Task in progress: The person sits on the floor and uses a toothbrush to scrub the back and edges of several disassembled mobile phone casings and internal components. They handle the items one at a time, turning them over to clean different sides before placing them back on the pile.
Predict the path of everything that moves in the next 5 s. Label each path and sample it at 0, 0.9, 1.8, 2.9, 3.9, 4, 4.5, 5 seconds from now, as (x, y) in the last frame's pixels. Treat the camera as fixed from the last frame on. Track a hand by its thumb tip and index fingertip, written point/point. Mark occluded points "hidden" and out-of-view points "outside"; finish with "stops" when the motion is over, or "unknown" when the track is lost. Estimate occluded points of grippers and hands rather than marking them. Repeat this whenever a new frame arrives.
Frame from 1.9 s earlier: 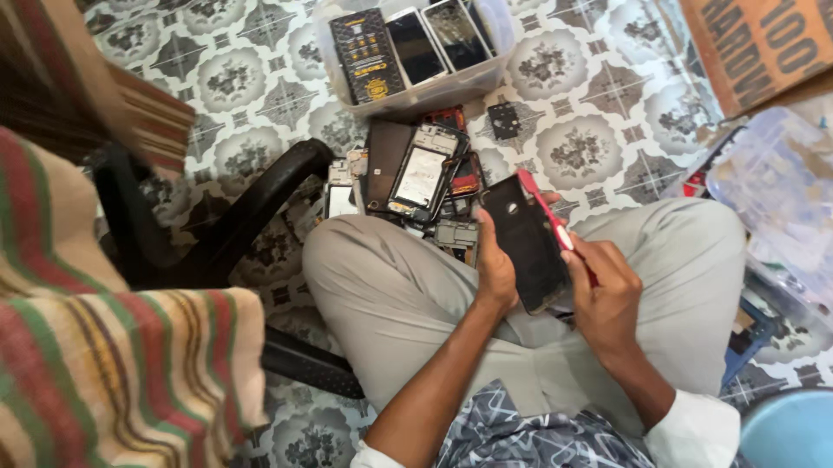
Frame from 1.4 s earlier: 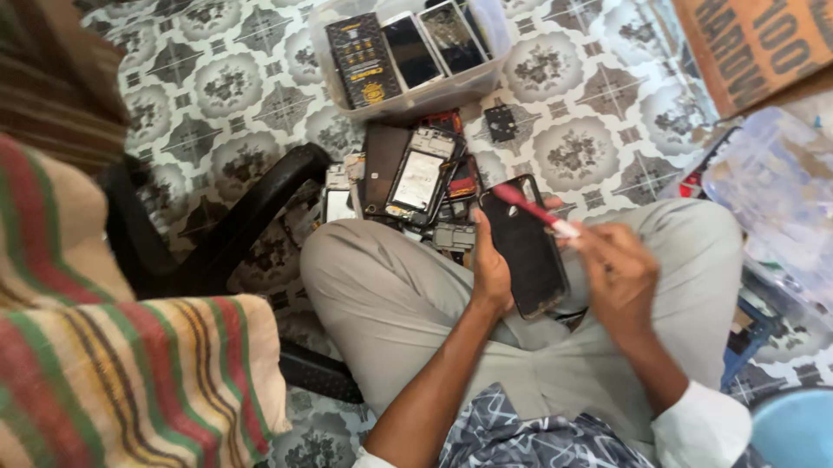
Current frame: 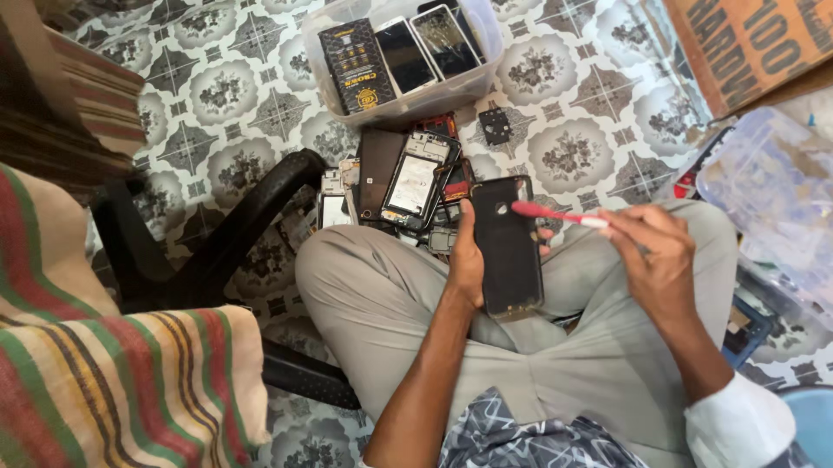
red and white toothbrush: (582, 220) (573, 289) (552, 295) (529, 301) (504, 254) (495, 258) (504, 231) (484, 257)
black phone back cover: (506, 247) (491, 237) (462, 225) (473, 227) (483, 240) (483, 239) (490, 244) (492, 236)
left hand: (459, 201)/(532, 208) (440, 196)/(516, 199) (396, 216)/(436, 169) (410, 212)/(464, 183) (418, 223)/(452, 175) (414, 223)/(453, 176) (427, 222)/(466, 173) (425, 218)/(467, 170)
right hand: (606, 231)/(604, 211) (597, 299)/(590, 277) (576, 318)/(574, 312) (545, 327)/(547, 310) (518, 281)/(521, 263) (509, 284)/(512, 267) (515, 258)/(518, 246) (496, 283)/(501, 268)

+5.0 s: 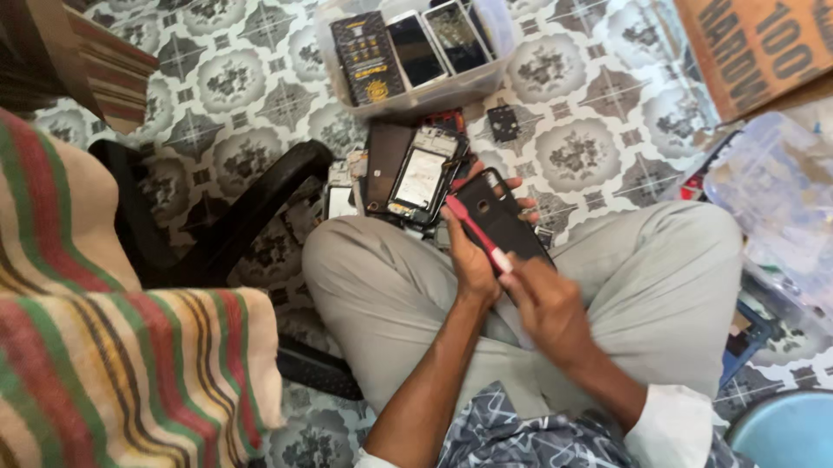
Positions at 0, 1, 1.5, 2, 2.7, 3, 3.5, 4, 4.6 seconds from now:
red and white toothbrush: (493, 252) (541, 324) (557, 298) (532, 226) (544, 221) (544, 221) (518, 253) (528, 278) (565, 290)
black phone back cover: (502, 231) (478, 225) (478, 230) (505, 238) (513, 243) (511, 243) (504, 240) (499, 237) (480, 228)
left hand: (437, 211)/(479, 165) (412, 206)/(444, 160) (411, 213)/(442, 167) (447, 208)/(485, 167) (450, 207)/(496, 170) (450, 207)/(493, 170) (449, 207)/(494, 168) (440, 202)/(486, 166) (412, 208)/(445, 162)
right hand: (505, 278)/(510, 263) (560, 352)/(558, 329) (573, 325)/(574, 305) (540, 251)/(544, 236) (557, 245)/(558, 236) (555, 246)/(556, 234) (536, 277)/(536, 262) (547, 303)/(545, 285) (583, 317)/(584, 304)

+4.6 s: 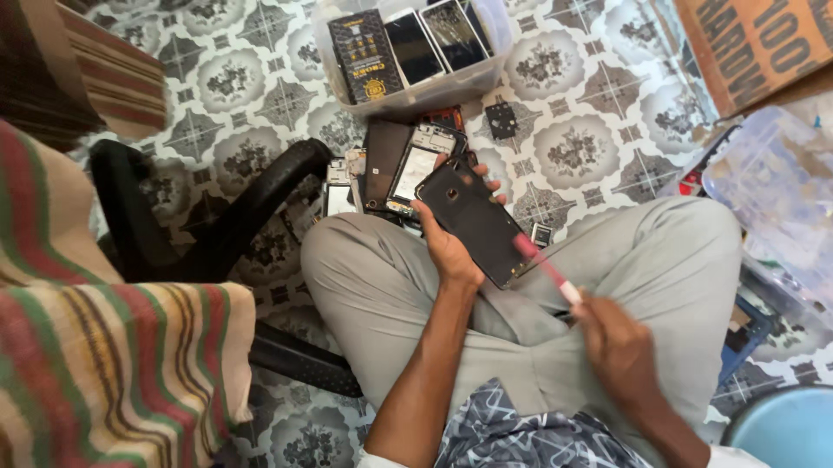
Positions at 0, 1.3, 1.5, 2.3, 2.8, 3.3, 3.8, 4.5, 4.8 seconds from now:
red and white toothbrush: (562, 283) (519, 263) (519, 262) (532, 221) (502, 250) (531, 227) (620, 256) (763, 352) (758, 347)
black phone back cover: (476, 222) (483, 226) (485, 230) (504, 230) (496, 233) (504, 236) (497, 228) (430, 165) (418, 184)
left hand: (409, 203)/(442, 157) (417, 207)/(453, 163) (420, 210)/(456, 164) (444, 201)/(487, 164) (436, 203)/(476, 164) (446, 203)/(492, 168) (472, 195)/(472, 189) (425, 140)/(412, 140) (415, 163)/(409, 135)
right hand: (580, 311)/(581, 297) (539, 290)/(539, 281) (539, 283)/(536, 276) (545, 247)/(547, 236) (518, 274)/(521, 257) (544, 247)/(543, 244) (626, 284)/(629, 275) (731, 367)/(746, 374) (733, 369)/(741, 371)

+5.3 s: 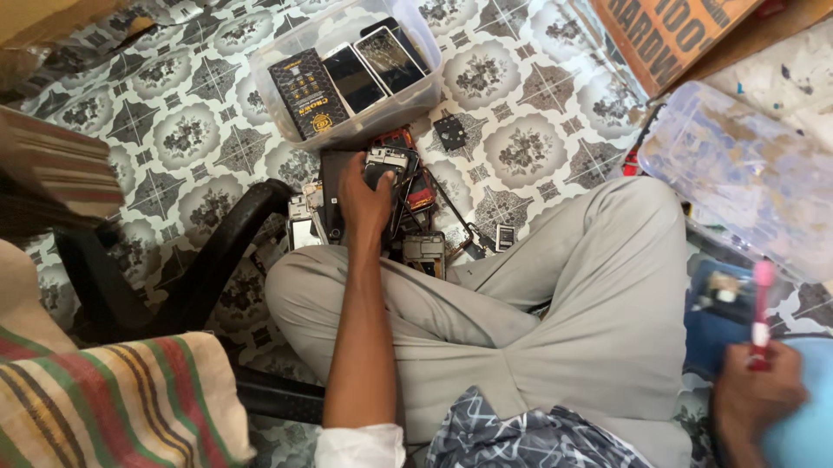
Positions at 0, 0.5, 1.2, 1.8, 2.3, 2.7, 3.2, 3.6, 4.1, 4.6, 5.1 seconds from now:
red and white toothbrush: (760, 322) (590, 219) (508, 277) (526, 268) (526, 263) (491, 290) (498, 284) (506, 276) (521, 262) (528, 281) (505, 228)
blue phone back cover: (720, 320) (533, 245) (425, 215) (417, 213) (411, 220) (418, 221) (426, 222) (415, 224) (428, 225) (420, 223) (458, 238)
left hand: (388, 172)/(361, 150) (491, 227)/(518, 212) (382, 210)/(438, 172) (377, 215)/(438, 182) (372, 223)/(423, 181) (378, 221)/(426, 178) (385, 220)/(438, 181) (373, 225)/(423, 183) (390, 218)/(446, 187) (381, 219)/(430, 184) (421, 217)/(480, 203)
right hand: (747, 357)/(755, 358) (570, 252)/(574, 249) (534, 298)/(528, 273) (544, 302)/(531, 283) (541, 296)/(531, 275) (519, 307)/(512, 292) (524, 307)/(514, 283) (536, 300)/(526, 277) (542, 289)/(539, 277) (551, 308)/(547, 293) (526, 253)/(525, 243)

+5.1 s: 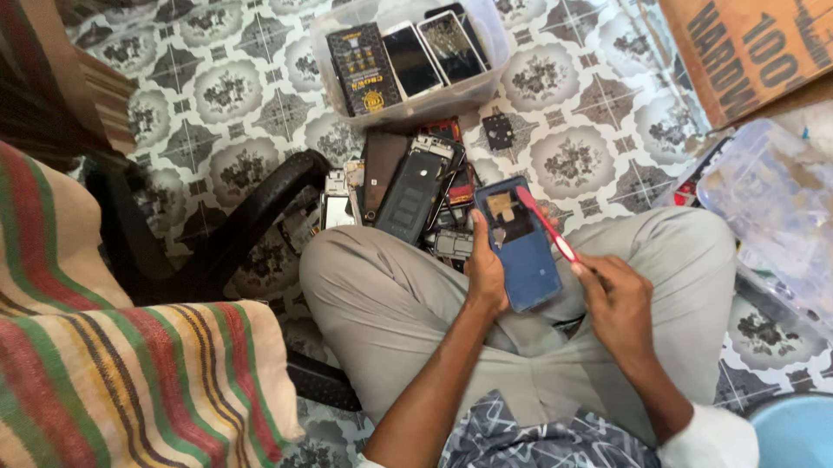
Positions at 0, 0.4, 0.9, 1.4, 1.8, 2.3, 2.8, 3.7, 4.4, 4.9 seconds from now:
red and white toothbrush: (557, 239) (569, 243) (593, 227) (607, 225) (623, 227) (602, 230) (605, 233) (575, 250) (566, 276) (558, 315)
blue phone back cover: (518, 243) (529, 250) (540, 261) (533, 260) (538, 263) (537, 265) (549, 276) (533, 266) (532, 263) (535, 257)
left hand: (470, 214)/(533, 209) (486, 213)/(542, 213) (505, 214)/(561, 224) (507, 213)/(561, 218) (514, 215)/(561, 220) (514, 216)/(566, 225) (528, 220)/(580, 228) (484, 211)/(559, 216) (483, 208)/(557, 209) (499, 207)/(564, 225)
right hand: (576, 268)/(575, 258) (588, 273)/(589, 264) (621, 244)/(620, 228) (640, 237)/(648, 227) (652, 238)/(660, 230) (638, 241)/(646, 233) (634, 242)/(641, 231) (608, 271)/(608, 263) (603, 293)/(602, 284) (594, 315)/(596, 308)

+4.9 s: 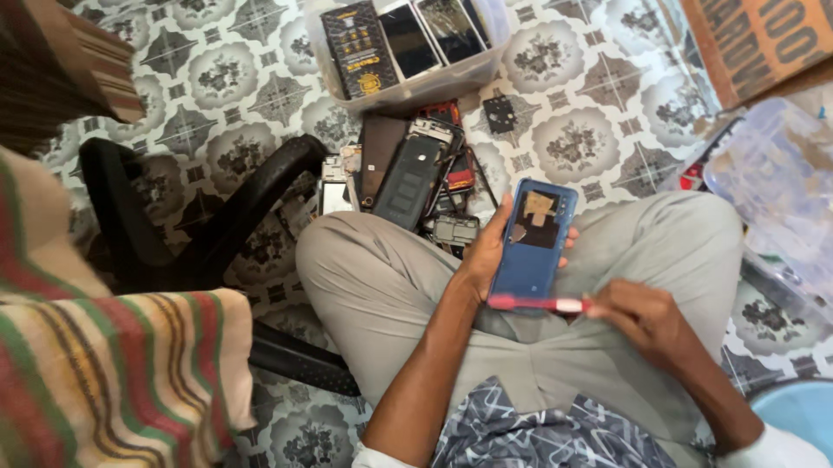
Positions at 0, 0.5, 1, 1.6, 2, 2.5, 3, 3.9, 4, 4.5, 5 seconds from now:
red and white toothbrush: (556, 304) (572, 265) (560, 291) (572, 273) (557, 303) (576, 258) (545, 287) (540, 270) (571, 240) (534, 265) (558, 252)
blue phone back cover: (532, 246) (525, 251) (522, 244) (523, 245) (523, 250) (519, 242) (514, 239) (518, 244) (525, 242) (518, 245) (524, 246)
left hand: (495, 194)/(562, 213) (494, 196)/(552, 211) (492, 193)/(547, 194) (493, 194)/(548, 193) (493, 195)/(546, 189) (482, 193)/(535, 185) (476, 191)/(527, 176) (478, 195)/(528, 178) (483, 194)/(533, 179) (480, 195)/(530, 179) (488, 196)/(537, 182)
right hand: (591, 304)/(594, 297) (599, 294)/(603, 290) (596, 307)/(596, 303) (600, 304)/(600, 297) (589, 321)/(587, 313) (595, 298)/(594, 294) (580, 308)/(579, 305) (568, 293)/(567, 291) (582, 278)/(581, 280) (562, 290)/(564, 290) (567, 286)/(569, 284)

